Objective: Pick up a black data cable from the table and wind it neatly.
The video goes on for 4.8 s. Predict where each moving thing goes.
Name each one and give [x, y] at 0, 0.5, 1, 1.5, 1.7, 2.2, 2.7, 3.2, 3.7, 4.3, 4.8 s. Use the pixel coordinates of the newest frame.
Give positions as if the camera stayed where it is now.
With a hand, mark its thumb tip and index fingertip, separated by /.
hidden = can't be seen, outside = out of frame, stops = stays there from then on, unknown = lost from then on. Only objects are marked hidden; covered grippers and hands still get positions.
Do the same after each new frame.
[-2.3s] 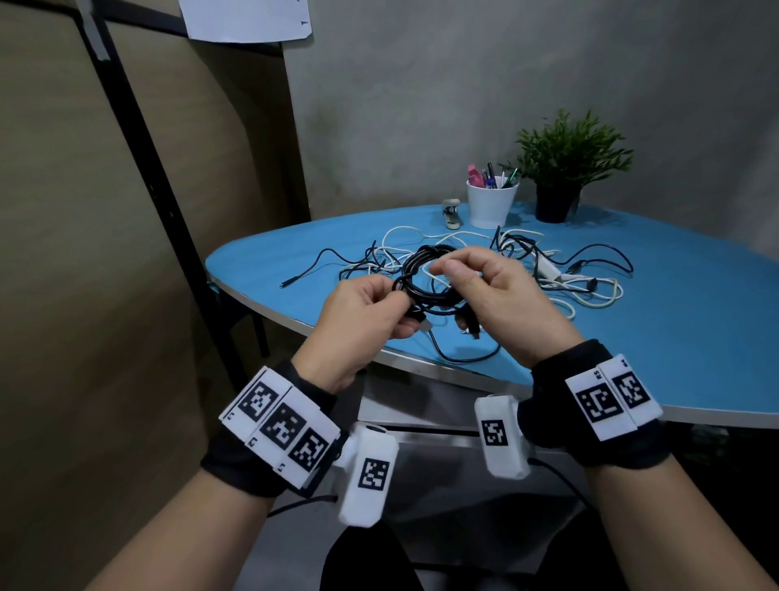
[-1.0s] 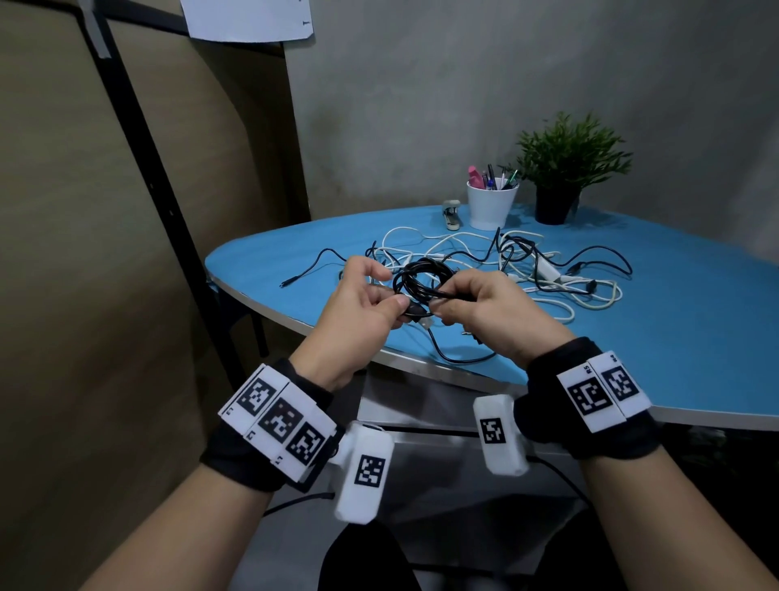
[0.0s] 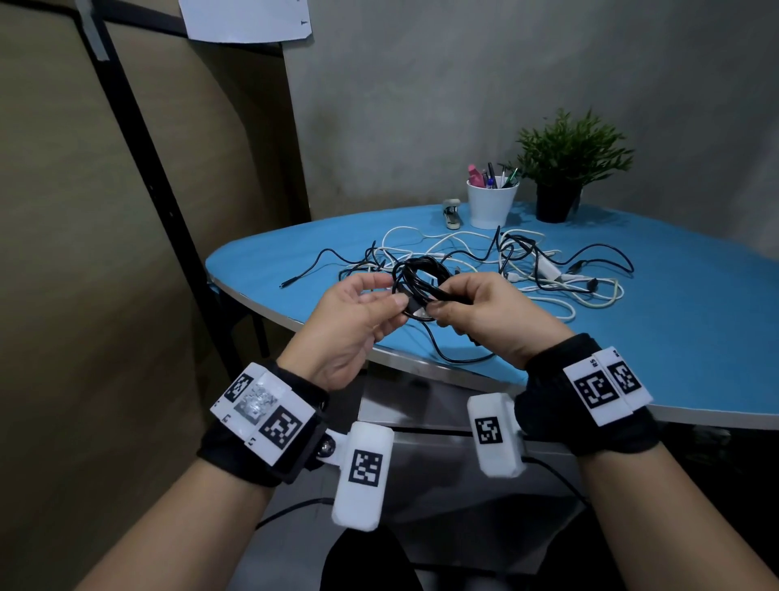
black data cable: [420, 283] [415, 281] [423, 280] [415, 283] [420, 283] [430, 277] [415, 277] [397, 290] [406, 297] [407, 285] [408, 281]
left hand: [402, 295]/[393, 277] [399, 287]/[404, 289] [408, 286]/[412, 291] [402, 273]/[404, 297] [405, 277]/[404, 292] [412, 281]/[411, 289] [402, 283]/[405, 268] [384, 283]/[396, 263] [392, 299]/[390, 289] [401, 292]/[390, 252] [429, 309]/[417, 286]
right hand: [422, 307]/[427, 316] [420, 305]/[416, 310] [422, 304]/[426, 316] [416, 289]/[424, 312] [410, 296]/[420, 314] [424, 294]/[428, 306] [438, 306]/[433, 290] [441, 311]/[432, 297] [433, 303]/[439, 305] [433, 289]/[448, 285] [435, 281]/[442, 288]

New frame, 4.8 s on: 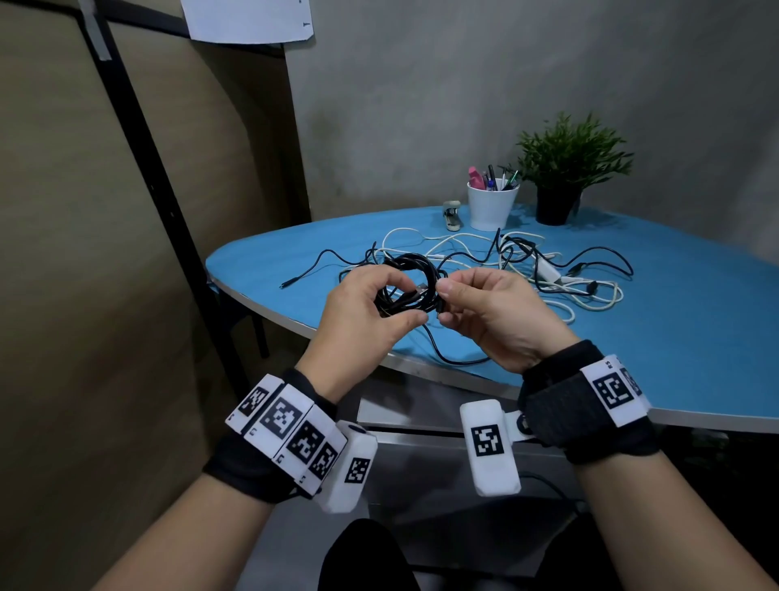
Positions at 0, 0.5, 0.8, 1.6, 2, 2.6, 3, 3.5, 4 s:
black data cable: [409, 283] [412, 285] [409, 287] [407, 283] [405, 287] [399, 297] [406, 299] [411, 302] [407, 293]
left hand: [429, 310]/[417, 287] [431, 322]/[425, 317] [433, 329]/[412, 322] [423, 314]/[417, 302] [425, 300]/[409, 291] [418, 308]/[425, 305] [431, 327]/[423, 320] [432, 334]/[431, 327] [434, 323]/[411, 315]
right hand: [436, 283]/[443, 289] [442, 282]/[445, 284] [435, 284]/[444, 284] [435, 289]/[442, 279] [429, 293]/[427, 278] [427, 301]/[430, 282] [434, 301]/[432, 281] [437, 289]/[442, 278] [433, 284]/[438, 275]

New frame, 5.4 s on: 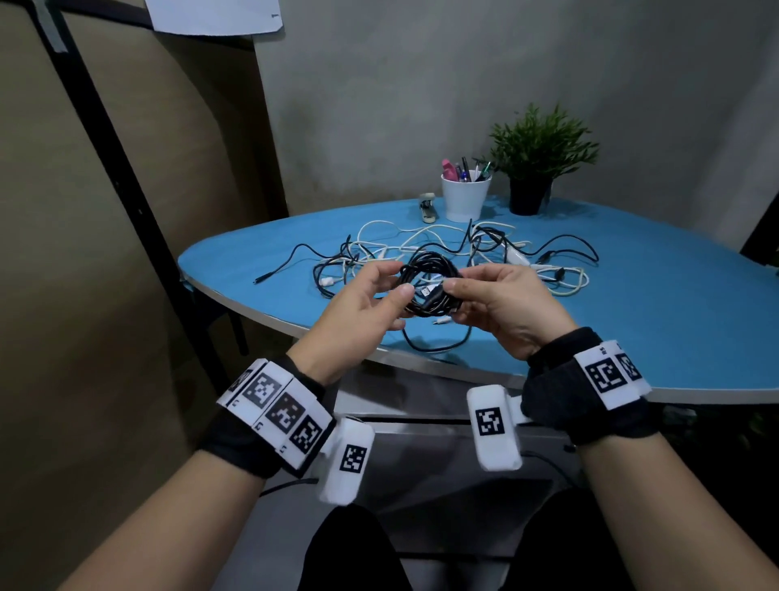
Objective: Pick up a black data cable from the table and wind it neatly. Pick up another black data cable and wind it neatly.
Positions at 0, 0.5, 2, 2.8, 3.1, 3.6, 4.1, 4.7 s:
black data cable: [428, 284] [592, 296] [689, 312] stops
black data cable: [341, 263] [420, 279] [453, 121] [465, 166] [516, 156] [473, 238] [458, 243] [466, 179]
left hand: [409, 285]/[407, 262] [477, 342]/[461, 339] [420, 147]/[426, 140] [391, 240]/[396, 228] [430, 288]/[461, 243] [430, 309]/[426, 273] [398, 222]/[392, 227] [432, 159]/[435, 166]
right hand: [443, 285]/[451, 282] [601, 296]/[612, 298] [409, 275]/[406, 277] [524, 143]/[524, 147] [592, 110]/[598, 116] [538, 187]/[548, 191] [537, 191]/[545, 202] [486, 235]/[489, 239]

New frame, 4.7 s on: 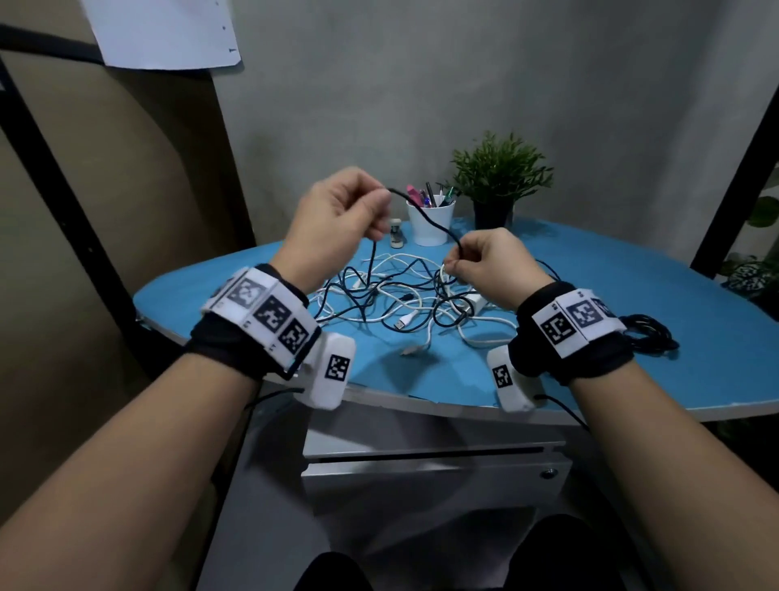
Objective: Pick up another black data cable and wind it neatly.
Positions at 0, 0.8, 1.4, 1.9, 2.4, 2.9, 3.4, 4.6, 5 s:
black data cable: [420, 213] [391, 249] [388, 248] [302, 220] [321, 251] [303, 245] [268, 232] [309, 295] [383, 326]
left hand: [383, 196]/[386, 204] [312, 236]/[317, 243] [361, 261]/[367, 272] [162, 209]/[187, 218] [269, 296]/[249, 248] [212, 226]/[235, 246] [93, 207]/[112, 218] [261, 275]/[269, 266] [358, 377]/[373, 366]
right hand: [446, 265]/[448, 270] [471, 186]/[475, 181] [414, 263]/[408, 266] [423, 256]/[412, 262] [395, 247]/[395, 264] [375, 284]/[365, 299] [408, 269]/[404, 293] [344, 311]/[370, 351] [426, 245]/[407, 263]

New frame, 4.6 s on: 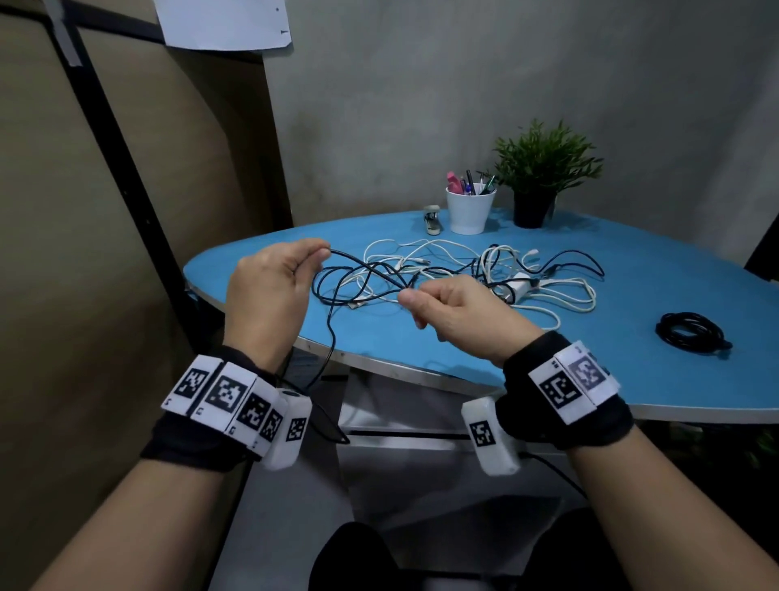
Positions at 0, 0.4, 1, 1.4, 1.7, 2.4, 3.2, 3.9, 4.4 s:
black data cable: [365, 268] [432, 304] [394, 282] [416, 251] [445, 300] [417, 275] [474, 295] [437, 274] [510, 263]
left hand: [322, 246]/[327, 239] [403, 351]/[417, 343] [349, 271]/[354, 281] [364, 283]/[362, 283] [415, 365]/[425, 342] [378, 251]/[380, 255] [431, 358]/[431, 358] [412, 244]/[417, 247] [441, 297]/[440, 304]
right hand: [399, 285]/[422, 325] [482, 225]/[464, 242] [444, 283]/[441, 306] [464, 241]/[463, 281] [504, 221]/[486, 236] [445, 282]/[443, 321] [491, 247]/[491, 241] [438, 291]/[460, 322] [539, 202]/[526, 220]

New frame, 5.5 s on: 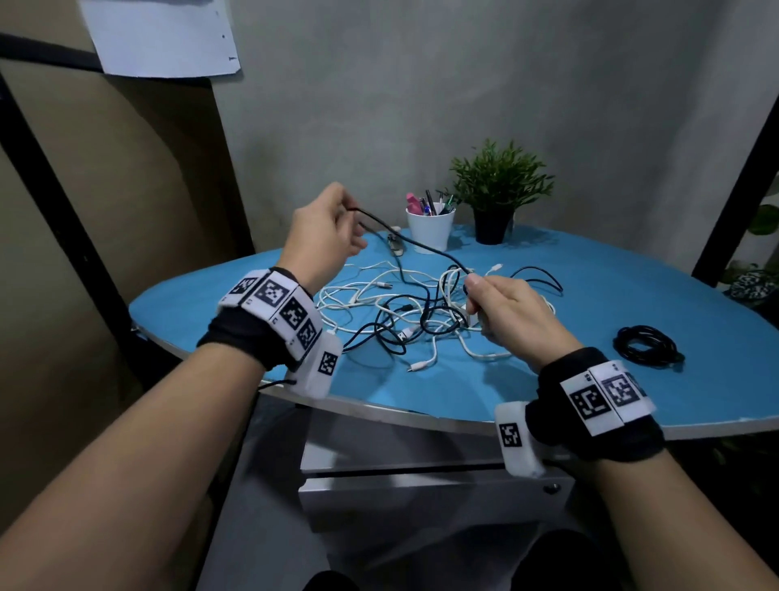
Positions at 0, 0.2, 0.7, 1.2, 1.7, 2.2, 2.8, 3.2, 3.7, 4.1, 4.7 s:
black data cable: [420, 245] [421, 239] [455, 270] [439, 298] [371, 336] [381, 353] [388, 346] [376, 354] [362, 365] [372, 347] [391, 338]
left hand: [346, 211]/[360, 212] [353, 190]/[359, 184] [336, 272]/[337, 275] [372, 387]/[363, 402] [311, 308]/[315, 318] [367, 358]/[389, 356] [333, 339]/[343, 348] [326, 346]/[327, 347] [324, 331]/[320, 329] [364, 341]/[365, 350] [365, 395]/[355, 393]
right hand: [468, 273]/[471, 312] [467, 273]/[466, 311] [482, 242]/[475, 277] [433, 264]/[416, 282] [375, 327]/[375, 362] [392, 307]/[387, 333] [410, 322]/[400, 335] [392, 331]/[382, 345] [376, 344]/[366, 356] [388, 329]/[376, 338] [411, 313]/[400, 315]

